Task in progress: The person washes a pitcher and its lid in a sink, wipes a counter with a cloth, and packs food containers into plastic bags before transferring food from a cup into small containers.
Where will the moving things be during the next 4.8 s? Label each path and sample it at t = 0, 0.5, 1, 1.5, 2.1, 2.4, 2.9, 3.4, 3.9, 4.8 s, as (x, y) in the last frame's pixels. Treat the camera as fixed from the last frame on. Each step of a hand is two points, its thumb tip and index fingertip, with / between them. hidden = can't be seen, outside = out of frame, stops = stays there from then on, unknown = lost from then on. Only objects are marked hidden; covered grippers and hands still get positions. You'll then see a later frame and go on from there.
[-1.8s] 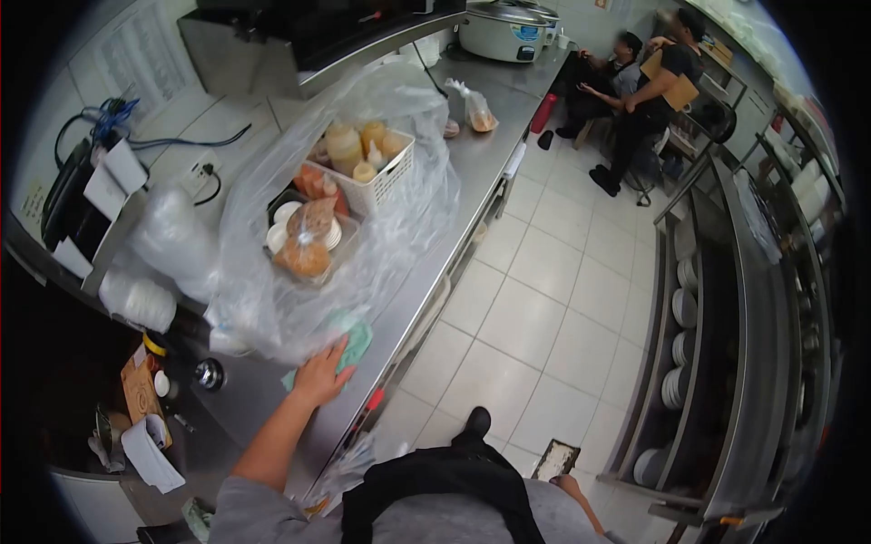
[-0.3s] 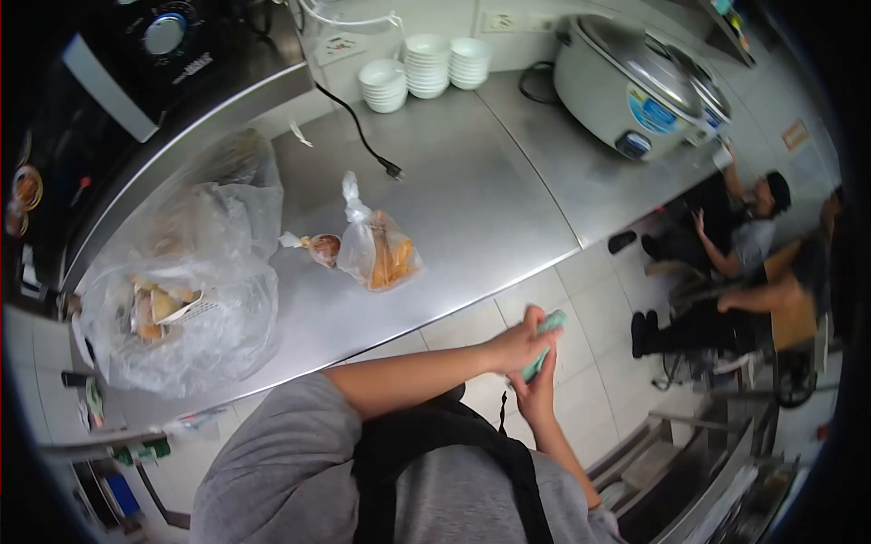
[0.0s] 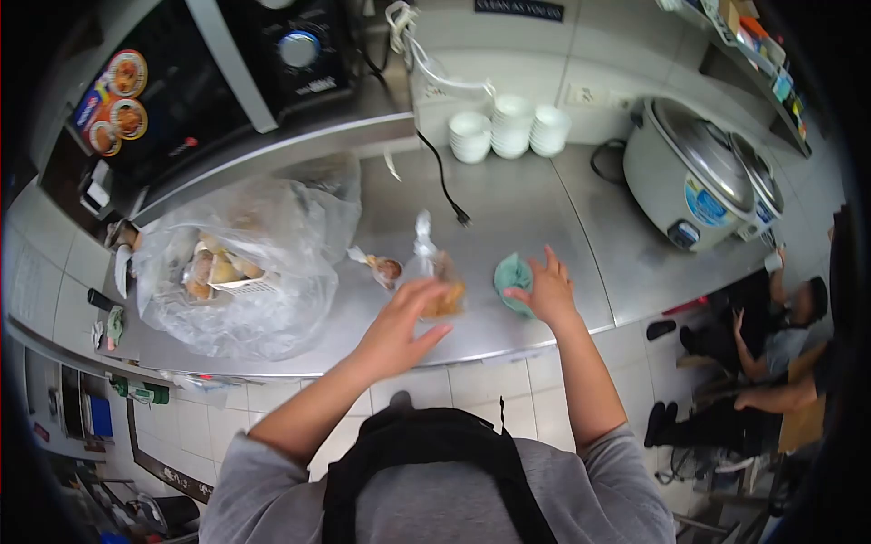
mint green cleaning cloth: (514, 283) (516, 283) (516, 283) (516, 283) (516, 283) (516, 283) (516, 283) (516, 283) (596, 286) (366, 278)
black power cord with plug: (442, 180) (442, 158) (440, 97) (438, 111) (437, 124) stops
larger knotted bag of orange food: (433, 279) (433, 279) (433, 279) (433, 279) (433, 279) (433, 279) (431, 285) (461, 276) (506, 250) (506, 250)
small knotted bag of reddish food: (384, 269) (384, 269) (384, 269) (384, 269) (384, 269) (384, 269) (384, 269) (407, 273) (424, 284) (424, 284)
left hand: (448, 331)/(447, 289) (293, 397)/(283, 375) (268, 354)/(260, 324) (273, 362)/(266, 333) (262, 370)/(254, 346) (270, 367)/(265, 346) (371, 322)/(367, 294) (425, 278)/(404, 255) (366, 315)/(348, 293) (273, 478)/(254, 465)
right hand: (525, 268)/(534, 241) (451, 181)/(451, 184) (446, 56)/(431, 46) (380, 83)/(381, 85) (355, 125)/(346, 111) (438, 282)/(431, 254) (432, 287)/(446, 276) (470, 291)/(481, 269) (589, 299)/(598, 280) (351, 262)/(358, 237)

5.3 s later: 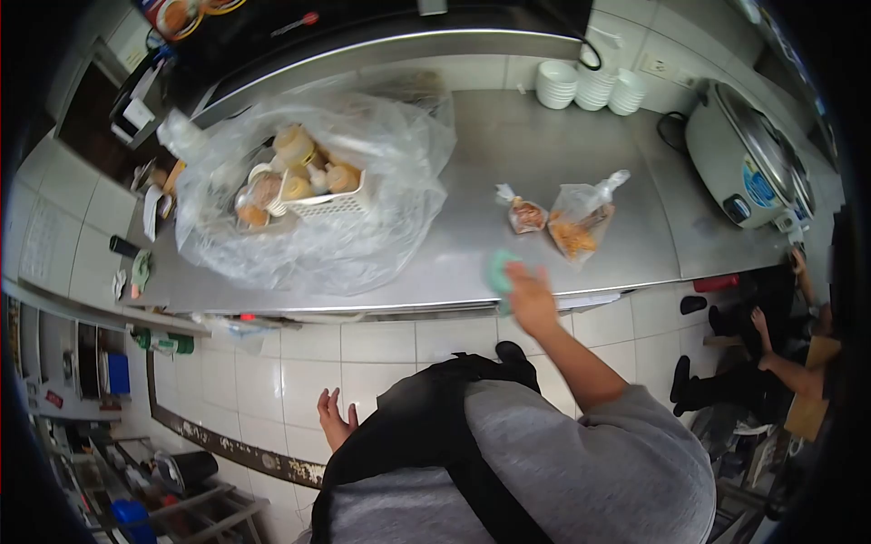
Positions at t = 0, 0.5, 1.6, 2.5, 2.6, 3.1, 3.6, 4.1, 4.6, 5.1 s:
mint green cleaning cloth: (501, 275) (654, 185) (491, 157) (619, 211) (655, 224) (589, 262) (456, 210) (419, 270) (413, 268) (413, 268)
larger knotted bag of orange food: (580, 220) (580, 220) (580, 220) (580, 220) (580, 220) (580, 220) (580, 220) (580, 220) (575, 187) (590, 194)
left hand: (350, 403)/(335, 387) (435, 339)/(424, 317) (439, 409)/(425, 397) (441, 356)/(436, 335) (431, 346)/(420, 323) unknown
right hand: (510, 290)/(510, 265) (648, 181)/(664, 178) (510, 166)/(493, 147) (627, 225)/(635, 202) (657, 241)/(663, 220) (585, 282)/(596, 253) (438, 206)/(457, 180) (406, 272)/(410, 241) (548, 172)/(553, 145) (572, 169)/(577, 155)

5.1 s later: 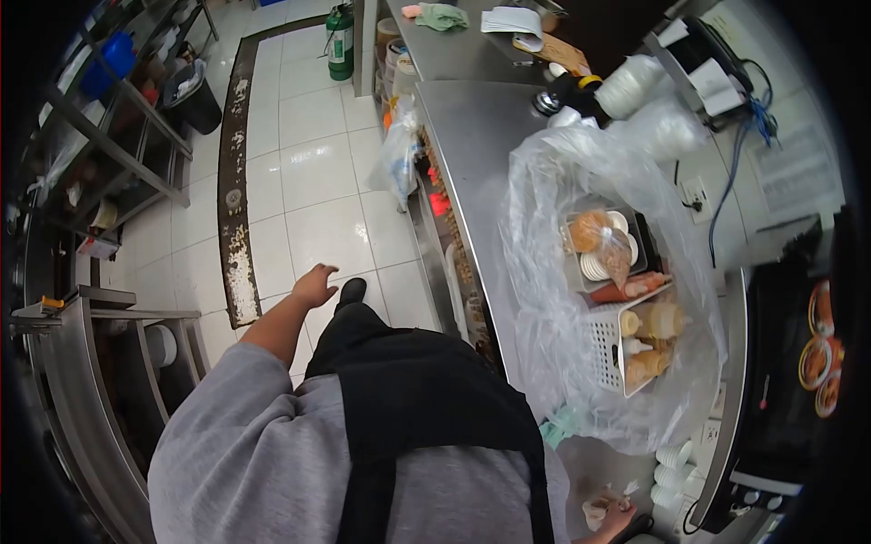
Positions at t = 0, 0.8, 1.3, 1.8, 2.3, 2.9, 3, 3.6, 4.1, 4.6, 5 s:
larger knotted bag of orange food: (602, 511) (554, 276) (517, 134) (514, 105) stops
small knotted bag of reddish food: hidden (587, 290) (554, 151) (497, 134) (501, 142) stops
left hand: (335, 286)/(336, 267) (404, 137)/(397, 140) (380, 122)/(374, 122) (375, 133)/(373, 127) (386, 112)/(387, 110) (399, 136)/(397, 141) (401, 141)/(398, 149) (387, 151)/(389, 155) (362, 126)/(372, 122) (360, 113)/(365, 112) (373, 86)/(374, 88)
right hand: (620, 501)/(629, 501) (560, 278)/(584, 253) (524, 145)/(539, 116) (483, 142)/(492, 113) (420, 124)/(429, 99) (425, 130)/(438, 103) stops

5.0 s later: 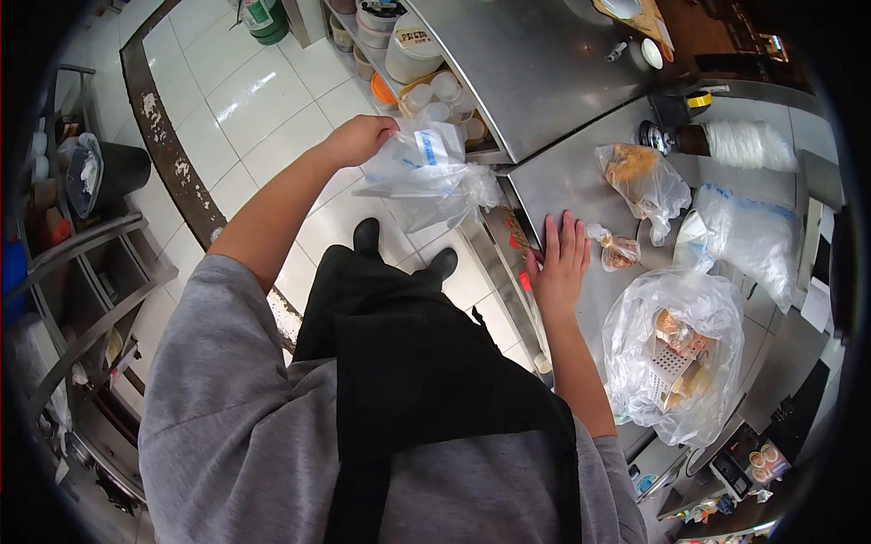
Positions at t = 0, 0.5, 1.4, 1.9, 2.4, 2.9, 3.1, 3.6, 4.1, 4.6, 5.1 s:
larger knotted bag of orange food: (644, 182) (644, 182) (644, 182) (644, 182) (644, 182) (644, 182) (644, 182) (644, 182) (644, 182) (644, 182) (687, 215)
small knotted bag of reddish food: (618, 250) (618, 250) (618, 250) (618, 250) (618, 250) (618, 250) (618, 250) (618, 250) (677, 296) (596, 277) (582, 269)
translucent carrier bag with blue print: (415, 170) (415, 179) (395, 183) (406, 201) (394, 202) (414, 249) (435, 259) (516, 292) (538, 239) (580, 256) (584, 251)
left hand: (394, 131)/(392, 128) (381, 167)/(393, 148) (343, 154)/(344, 149) (355, 182)/(339, 150) (305, 205)/(305, 199) (412, 307)/(421, 283) (432, 323)/(428, 280) (502, 368)/(525, 354) (509, 273)/(542, 229) (562, 289)/(614, 245) (557, 273)/(600, 226)
right hand: (532, 248)/(550, 214) (533, 249)/(550, 214) (534, 252)/(553, 217) (526, 240)/(549, 206) (529, 246)/(538, 210) (480, 246)/(486, 202) (493, 273)/(485, 248) (582, 309)/(581, 296) (673, 319)/(703, 305) (660, 280)/(673, 241) (720, 251)/(721, 220)

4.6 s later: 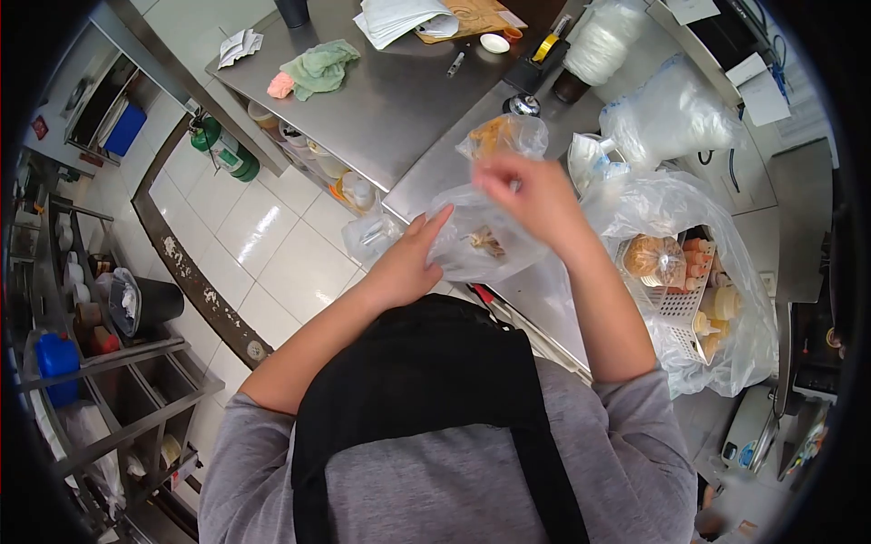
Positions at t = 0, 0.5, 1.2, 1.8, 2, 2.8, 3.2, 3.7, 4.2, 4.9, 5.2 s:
translucent carrier bag with blue print: (483, 238) (490, 233) (482, 216) (518, 152) (508, 158) (490, 72) stops
left hand: (434, 260)/(450, 201) (432, 252)/(436, 195) (427, 223)/(469, 175) (571, 200)/(619, 161) (519, 206)/(551, 129) (269, 239)/(249, 200) (298, 168)/(294, 131) (334, 55)/(331, 34) (413, 43)/(423, 35) (435, 39)/(434, 40) (448, 19)/(466, 8)
right hand: (482, 196)/(478, 159) (528, 129)/(518, 108) (513, 243)/(526, 190) (530, 190)/(552, 150) (546, 136)/(549, 129) (570, 220)/(577, 209) (432, 248)/(433, 245) (418, 155)/(419, 150) (383, 146)/(387, 140) (341, 209)/(346, 207) (364, 292)/(370, 292)

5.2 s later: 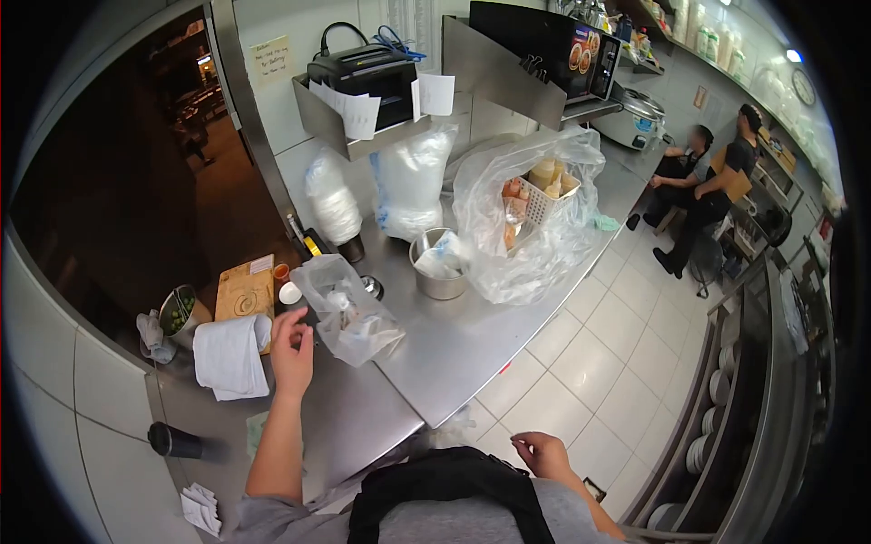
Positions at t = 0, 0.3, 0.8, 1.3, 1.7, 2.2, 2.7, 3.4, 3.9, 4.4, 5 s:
steel canister holding packets: (440, 264) (440, 264) (440, 264) (440, 264) (440, 264) (440, 264) (451, 270) (477, 241) hidden hidden hidden
left hand: (308, 328)/(305, 310) (362, 166)/(365, 135) (362, 102)/(353, 83) (367, 105)/(347, 83) (391, 110)/(396, 80) (487, 217)/(494, 185) (513, 251)/(479, 225) (508, 277)/(488, 259) (501, 264)/(469, 268) (567, 223)/(561, 211) (522, 177)/(519, 172)
right hand: (514, 443)/(514, 439) (595, 429)/(595, 426) (587, 436)/(588, 433) (569, 453)/(570, 449) (572, 462)/(573, 458) (578, 492)/(578, 492) (605, 533)/(606, 536) (616, 371)/(615, 370) (595, 202)/(596, 190) (619, 197)/(617, 182) (666, 361)/(664, 360)

